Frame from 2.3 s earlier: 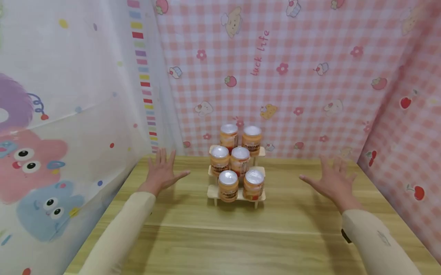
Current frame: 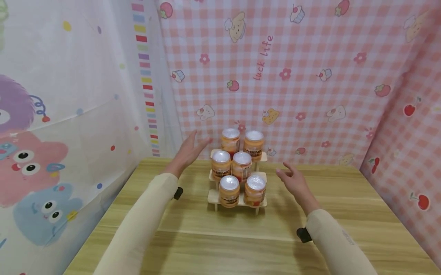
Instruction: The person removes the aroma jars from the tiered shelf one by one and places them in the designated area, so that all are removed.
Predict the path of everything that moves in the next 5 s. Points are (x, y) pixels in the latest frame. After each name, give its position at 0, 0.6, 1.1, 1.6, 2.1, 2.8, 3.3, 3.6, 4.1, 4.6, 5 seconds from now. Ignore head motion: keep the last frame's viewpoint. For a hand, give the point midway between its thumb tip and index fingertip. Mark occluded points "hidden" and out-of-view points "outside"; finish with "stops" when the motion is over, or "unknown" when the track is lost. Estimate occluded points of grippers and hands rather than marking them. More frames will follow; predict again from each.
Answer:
orange aroma jar with silver lid: (231, 140) (231, 140) (231, 140) (230, 140) (231, 140) (225, 134) (204, 134) (198, 148) (200, 188) (216, 218) (220, 225)
left hand: (202, 133) (210, 130) (219, 132) (228, 134) (230, 136) (224, 127) (205, 127) (198, 141) (201, 179) (215, 208) (220, 215)
right hand: (277, 163) (264, 171) (261, 175) stops

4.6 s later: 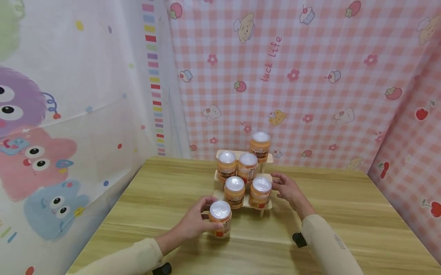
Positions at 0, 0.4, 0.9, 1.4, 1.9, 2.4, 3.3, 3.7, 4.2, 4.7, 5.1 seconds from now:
orange aroma jar with silver lid: (260, 145) (260, 145) (260, 145) (260, 145) (260, 145) (260, 145) (260, 145) (261, 144) (254, 126) (240, 121) (223, 137)
left hand: (220, 209) (225, 216) (220, 207) (218, 181) (236, 142) (254, 130) (259, 138) (261, 137) (253, 119) (240, 114) (225, 129)

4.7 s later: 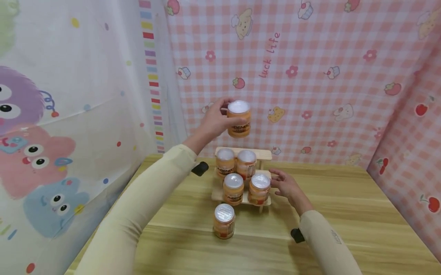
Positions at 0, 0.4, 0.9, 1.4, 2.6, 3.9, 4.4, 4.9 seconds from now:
orange aroma jar with silver lid: (238, 118) (222, 134) (202, 164) (193, 195) (203, 218) stops
orange aroma jar with silver lid: (225, 162) (225, 162) (225, 162) (225, 162) (225, 162) (221, 160) (192, 165) (175, 190)
left hand: (238, 111) (223, 126) (203, 156) (194, 187) (202, 187) (221, 155) (193, 159) (178, 184)

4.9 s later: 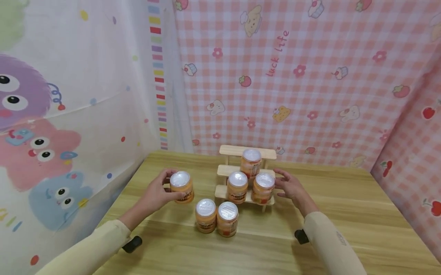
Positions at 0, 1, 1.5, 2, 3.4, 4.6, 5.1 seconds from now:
orange aroma jar with silver lid: (182, 187) (183, 212) (185, 215) (185, 215) (185, 215) hidden hidden
left hand: (183, 181) (183, 200) (183, 186) (190, 168) (222, 138) (224, 149) (224, 149)
right hand: (269, 173) (269, 173) (269, 173) (270, 173) (264, 154) (250, 156) (251, 150)

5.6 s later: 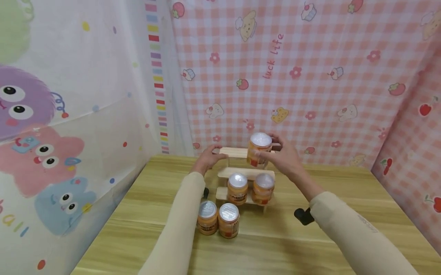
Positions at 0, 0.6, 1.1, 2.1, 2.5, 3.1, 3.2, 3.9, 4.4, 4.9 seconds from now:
orange aroma jar with silver lid: (259, 150) (260, 164) (259, 188) (254, 222) (251, 224) stops
right hand: (257, 143) (259, 156) (257, 181) (251, 214) (251, 212) (261, 196) (264, 191) (260, 179) (261, 181) (265, 186)

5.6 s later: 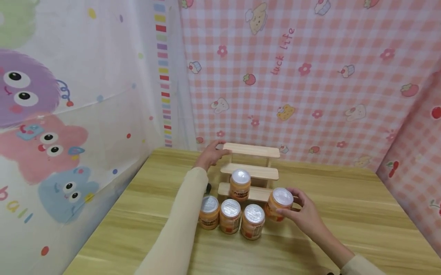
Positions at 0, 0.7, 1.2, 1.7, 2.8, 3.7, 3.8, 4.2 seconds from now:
orange aroma jar with silver lid: (278, 204) (280, 220) (280, 223) stops
orange aroma jar with silver lid: (240, 186) (240, 186) (240, 186) (240, 186) (240, 185) (267, 178) (271, 178) (287, 184)
right hand: (276, 196) (277, 211) (280, 200) (265, 181) (239, 176) (265, 170) (269, 171) (285, 175)

